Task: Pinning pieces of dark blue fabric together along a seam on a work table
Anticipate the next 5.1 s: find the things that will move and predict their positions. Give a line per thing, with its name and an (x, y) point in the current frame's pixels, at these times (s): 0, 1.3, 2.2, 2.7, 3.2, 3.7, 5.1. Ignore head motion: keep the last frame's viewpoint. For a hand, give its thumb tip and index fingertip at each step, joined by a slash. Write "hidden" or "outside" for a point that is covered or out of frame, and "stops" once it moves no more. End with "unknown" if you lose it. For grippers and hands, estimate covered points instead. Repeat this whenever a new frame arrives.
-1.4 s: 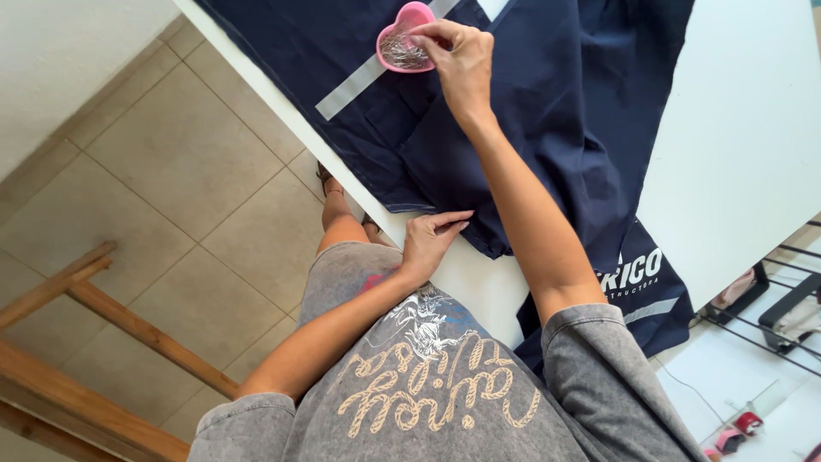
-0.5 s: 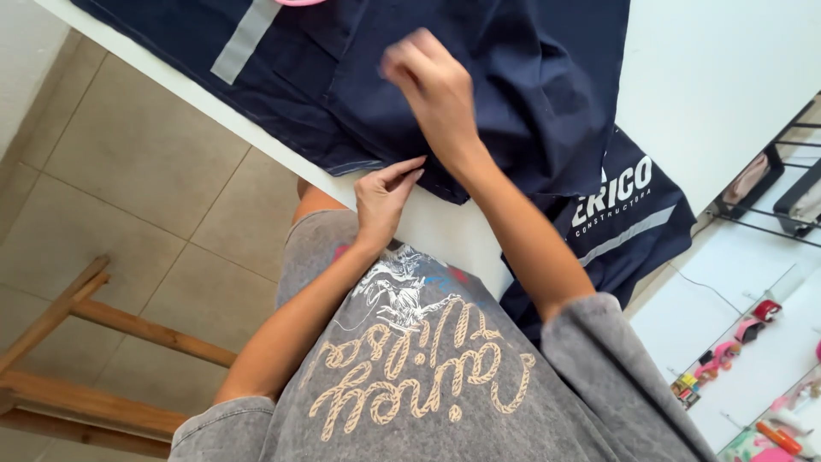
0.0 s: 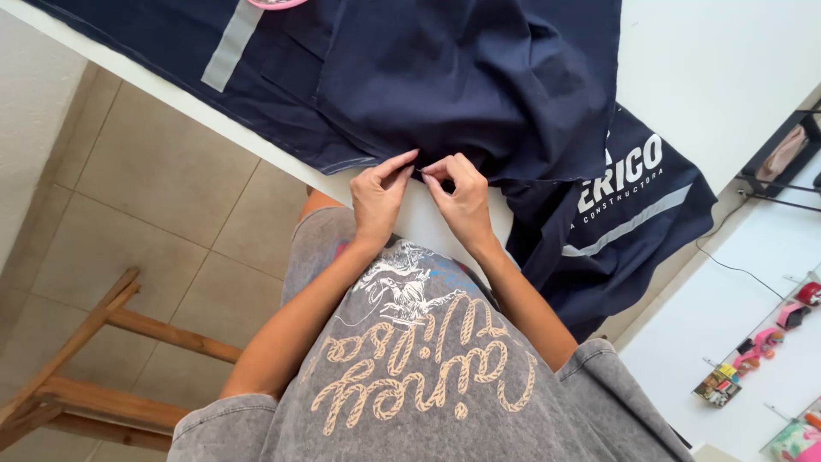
dark blue fabric garment: (455, 83) (458, 83) (455, 81) (460, 84) (450, 89) (448, 84) (446, 39)
left hand: (416, 168)/(419, 148) (416, 176)/(418, 154) (303, 99)/(279, 62) (373, 110)/(360, 113) (325, 105)/(325, 105) (355, 203)/(349, 184) (387, 168)/(386, 187)
right hand: (423, 175)/(425, 171) (425, 176)/(442, 172) (419, 166)/(423, 168) (409, 160)/(414, 159) (396, 166)/(405, 156) (391, 168)/(404, 156) (289, 1)/outside

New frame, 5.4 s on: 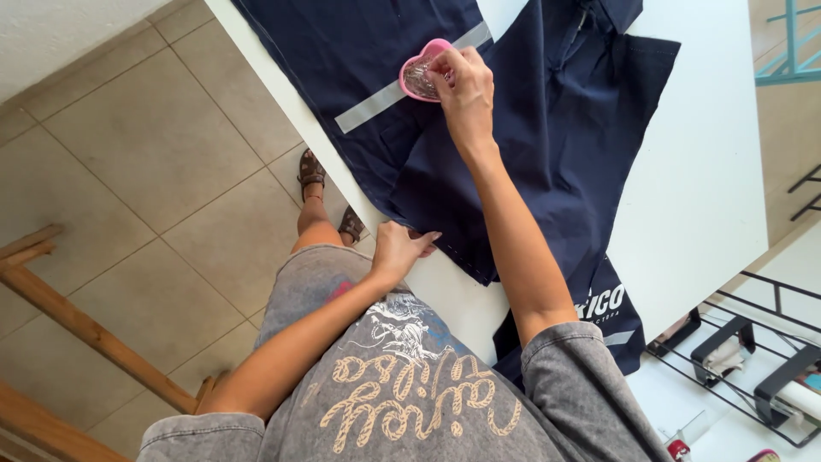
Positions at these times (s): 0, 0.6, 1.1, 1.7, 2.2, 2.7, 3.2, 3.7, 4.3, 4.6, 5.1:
dark blue fabric garment: (526, 160) (531, 159) (532, 159) (533, 157) (527, 163) (513, 183) (513, 200) stops
metal sewing pin: hidden hidden hidden (436, 61) (443, 162) (448, 244) (454, 243) (449, 241) (450, 246) (450, 248) (454, 252)
right hand: (428, 73)/(434, 69) (429, 74)/(436, 67) (438, 62)/(437, 65) (441, 67)/(439, 65) (454, 56)/(453, 62) (457, 244)/(460, 239) (463, 242)/(461, 236) (457, 245)/(458, 242) (451, 241)/(454, 239) (455, 246)/(459, 245) (459, 251)/(476, 256)

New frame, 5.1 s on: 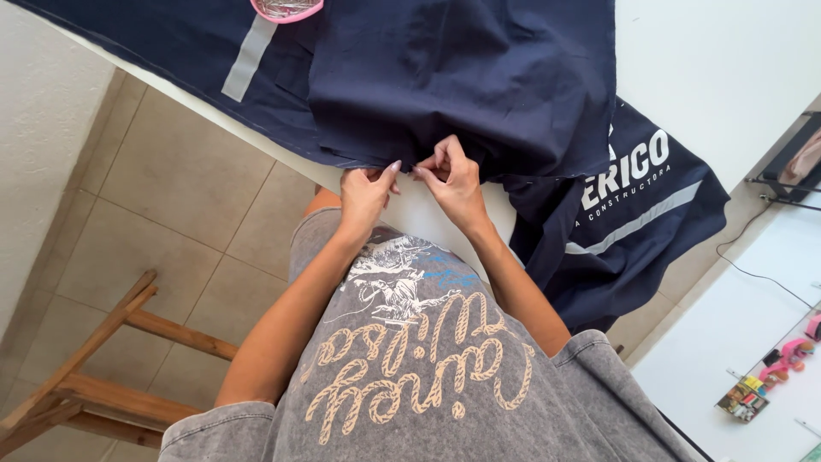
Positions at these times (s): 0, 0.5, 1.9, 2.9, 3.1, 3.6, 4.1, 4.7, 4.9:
dark blue fabric garment: (449, 83) (448, 86) (424, 77) (438, 37) (438, 35) (433, 37) (441, 39) (422, 91) (435, 81)
metal sewing pin: hidden hidden hidden hidden hidden hidden (260, 0) (384, 43) (373, 168)
left hand: (394, 167)/(395, 185) (401, 166)/(396, 186) (374, 194)/(348, 194) (382, 171)/(378, 161) stops
right hand: (415, 169)/(434, 167) (414, 166)/(442, 173) (343, 155)/(324, 161) (267, 21)/outside (267, 11)/(271, 4) outside (266, 1)/outside (394, 39)/(396, 45) (377, 171)/(381, 167)

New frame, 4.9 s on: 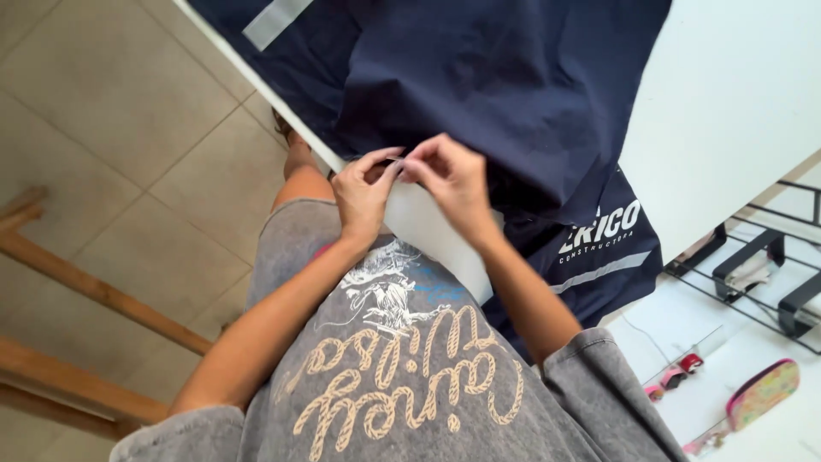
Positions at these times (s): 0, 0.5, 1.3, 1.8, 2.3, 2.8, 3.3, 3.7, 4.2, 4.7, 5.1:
dark blue fabric garment: (481, 90) (482, 103) (480, 102) (478, 101) (493, 84) (492, 75) (494, 75) (511, 64) (505, 30) (507, 11) (509, 15)
metal sewing pin: (396, 159) (406, 169) (405, 173) (404, 175) hidden hidden hidden hidden hidden hidden hidden
left hand: (403, 162)/(397, 146) (392, 158)/(392, 146) (395, 159)/(392, 148) (397, 167)/(394, 146) (391, 170)/(369, 156) (396, 171)/(384, 161) (392, 169)/(392, 155) (387, 167)/(386, 151) (374, 117)/(374, 95) (363, 92)/(370, 68) (359, 89)/(369, 66)
right hand: (400, 163)/(406, 161) (412, 178)/(416, 175) (411, 175)/(415, 172) (412, 175)/(416, 170) (361, 130)/(339, 118) (358, 136)/(353, 137) (353, 144)/(349, 147) unknown

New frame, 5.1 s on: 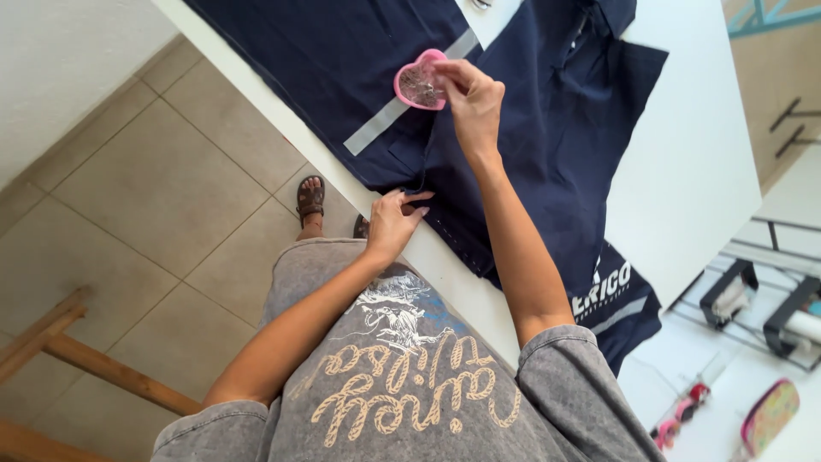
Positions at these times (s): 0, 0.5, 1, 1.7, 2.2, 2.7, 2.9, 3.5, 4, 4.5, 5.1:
dark blue fabric garment: (532, 160) (533, 165) (518, 168) (518, 189) (517, 190) (514, 189) (516, 189) (519, 191) (519, 188) (526, 186) (525, 199)
metal sewing pin: (431, 67) (442, 141) (451, 206) (452, 236) (438, 219) (434, 227) (433, 225) (433, 224) (433, 232) hidden hidden
left hand: (427, 209)/(432, 193) (426, 212)/(430, 198) (432, 215)/(434, 195) (437, 214)/(424, 215) (420, 212)/(411, 223) (423, 212)/(416, 217) (423, 212)/(418, 216) (425, 215)/(417, 225) (433, 221)/(425, 224) (432, 219)/(425, 228) (456, 222)/(444, 218)
right hand: (441, 79)/(431, 67) (442, 85)/(442, 67) (461, 204)/(468, 206) (454, 239)/(461, 237) (442, 218)/(445, 215) (441, 227)/(444, 226) (441, 227)/(443, 226) (436, 226)/(439, 227) (438, 232)/(439, 227) (453, 226)/(462, 216) (438, 225)/(435, 223)

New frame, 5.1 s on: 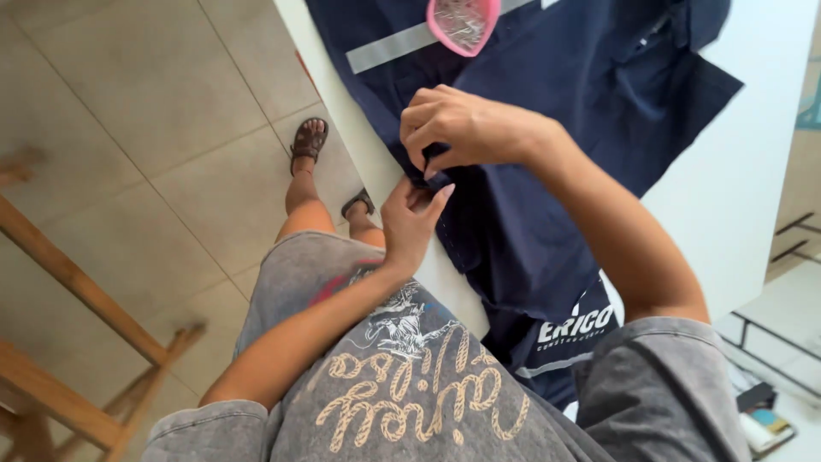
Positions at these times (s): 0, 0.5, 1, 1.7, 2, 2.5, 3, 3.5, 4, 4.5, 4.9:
dark blue fabric garment: (539, 180) (539, 185) (547, 174) (560, 172) (567, 171) (541, 162) (536, 170) (538, 168) (574, 166) (560, 188) (558, 193)
metal sewing pin: hidden hidden hidden hidden hidden hidden (460, 10) (480, 33) (459, 202) (457, 195) (448, 195)
left hand: (450, 186)/(439, 178) (461, 184)/(446, 188) (475, 170)/(475, 169) (484, 164)/(464, 162) (484, 160)/(494, 146) (439, 178)/(438, 160) (435, 184)/(436, 168) (434, 183)/(438, 169) (449, 184)/(453, 167) (439, 178)/(425, 151) (441, 176)/(418, 125)
right hand: (428, 178)/(425, 173) (448, 155)/(443, 154) (471, 146)/(476, 138) (481, 138)/(493, 126) (474, 138)/(485, 130) (467, 26)/(467, 4) (462, 8)/(479, 12) (489, 32)/(504, 39) (476, 210)/(490, 194) (470, 202)/(467, 195) (454, 196)/(460, 196)

